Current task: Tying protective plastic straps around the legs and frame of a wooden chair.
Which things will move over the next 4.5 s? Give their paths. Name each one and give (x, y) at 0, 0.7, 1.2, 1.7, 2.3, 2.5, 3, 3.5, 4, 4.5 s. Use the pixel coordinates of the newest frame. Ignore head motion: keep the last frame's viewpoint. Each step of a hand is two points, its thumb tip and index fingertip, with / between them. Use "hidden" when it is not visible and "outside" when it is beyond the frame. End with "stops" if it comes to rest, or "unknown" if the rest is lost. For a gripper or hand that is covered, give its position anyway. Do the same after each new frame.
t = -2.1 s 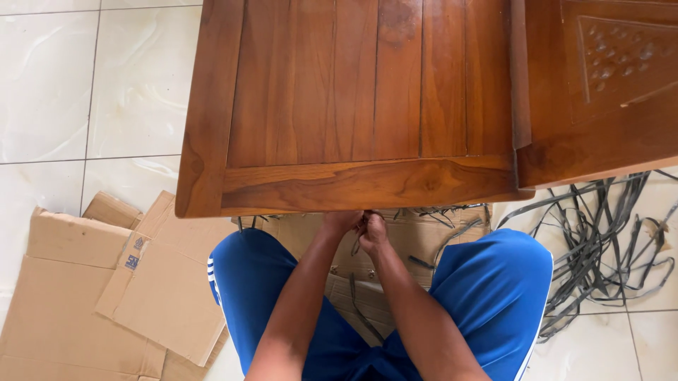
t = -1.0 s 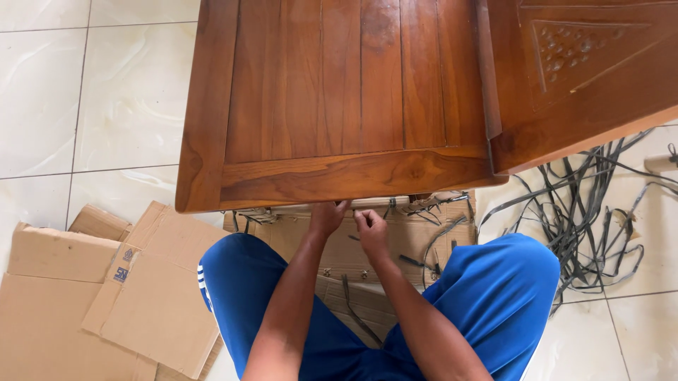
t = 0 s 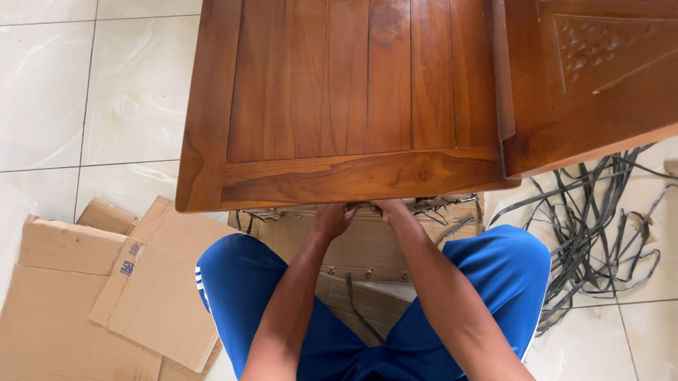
right hand: (366, 192)/(369, 189) (370, 216)/(364, 224) (356, 210)/(355, 209) (362, 217)/(363, 221) (358, 218)/(362, 215) (360, 215)/(362, 212) (367, 202)/(374, 197) (366, 205)/(368, 201) (364, 207)/(365, 202) (362, 209)/(358, 210)

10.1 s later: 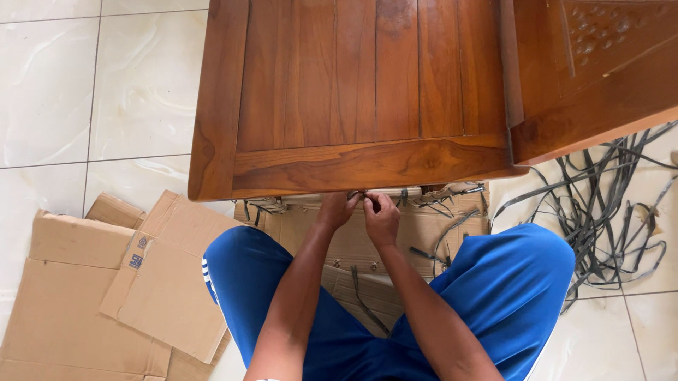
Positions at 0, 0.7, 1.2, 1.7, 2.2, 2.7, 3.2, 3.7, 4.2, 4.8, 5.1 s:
black plastic strap: hidden hidden hidden hidden hidden hidden hidden (483, 250) (516, 249) (450, 230) (426, 229)
left hand: (361, 193)/(359, 185) (361, 196)/(362, 193) (361, 195)/(360, 191) (358, 193)/(358, 189) (357, 194)/(356, 191) (419, 216)/(419, 213) (440, 262)/(440, 259) (432, 258)/(433, 255) (434, 257)/(434, 254) (451, 237)/(450, 229) (431, 224)/(425, 224)
right hand: (367, 198)/(369, 194) (369, 198)/(366, 196) (366, 199)/(364, 196) (364, 209)/(366, 211) (367, 224)/(369, 223) (400, 242)/(401, 240) (458, 254)/(460, 252) (485, 259)/(494, 254) (533, 244)/(531, 238) (456, 233)/(455, 230) (425, 234)/(423, 237)

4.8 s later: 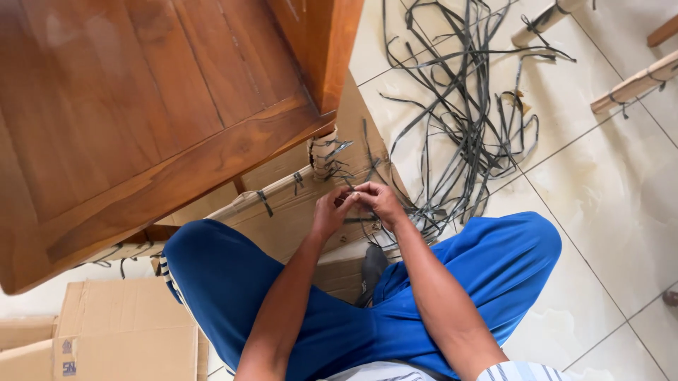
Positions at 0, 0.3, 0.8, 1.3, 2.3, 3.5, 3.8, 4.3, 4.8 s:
black plastic strap: (353, 190) (336, 200) (279, 224) (256, 220) (261, 226) (241, 202) (238, 205) (251, 207) (249, 209)
left hand: (354, 196)/(352, 190) (334, 195)/(331, 196) (234, 190)/(232, 186) (221, 205)/(221, 204) (239, 203)/(236, 200) (237, 204)/(232, 200) (236, 202)/(229, 195) stops
right hand: (359, 191)/(358, 188) (338, 205)/(339, 208) (301, 232)/(303, 232) (272, 228)/(271, 227) (256, 218)/(252, 217) (223, 178)/(230, 183) (239, 185)/(243, 196) (264, 215)/(262, 204) (254, 218)/(253, 221)

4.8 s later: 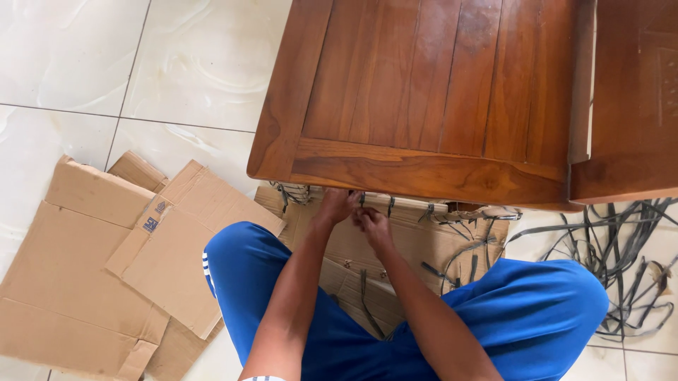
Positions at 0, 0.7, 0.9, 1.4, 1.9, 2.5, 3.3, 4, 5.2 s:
left hand: (362, 189)/(357, 179) (362, 196)/(363, 192) (362, 196)/(364, 192) (360, 199)/(364, 194) (364, 198)/(365, 191) (361, 192)/(361, 187) (356, 185)/(350, 174) (353, 182)/(348, 180) (359, 195)/(360, 189)
right hand: (359, 212)/(354, 212) (366, 208)/(362, 208) (363, 211)/(359, 206) (359, 210)/(361, 204) (371, 196)/(377, 195) (367, 199)/(364, 202) (369, 203)/(367, 204) (366, 216)/(364, 213) (366, 198)/(368, 198)

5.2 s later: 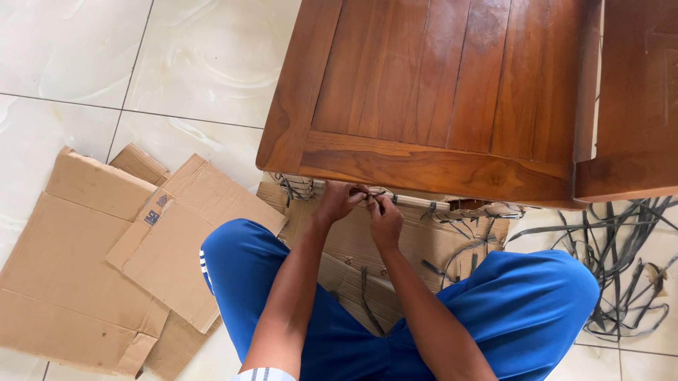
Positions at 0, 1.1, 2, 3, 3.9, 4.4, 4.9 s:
black plastic strap: (373, 195) (366, 193) (365, 193) (364, 194) (359, 200) (354, 190) (354, 190)
left hand: (363, 194)/(364, 188) (363, 197)/(363, 191) (361, 193)/(360, 188) (361, 195)/(361, 193) (353, 182)/(351, 182) (420, 217)/(424, 216) (441, 258)/(447, 257)
right hand: (371, 197)/(372, 198) (366, 198)/(369, 193) (367, 200)/(366, 197) (367, 200)/(369, 197) (363, 224)/(365, 224) (395, 237)/(394, 238) (459, 254)/(458, 254)

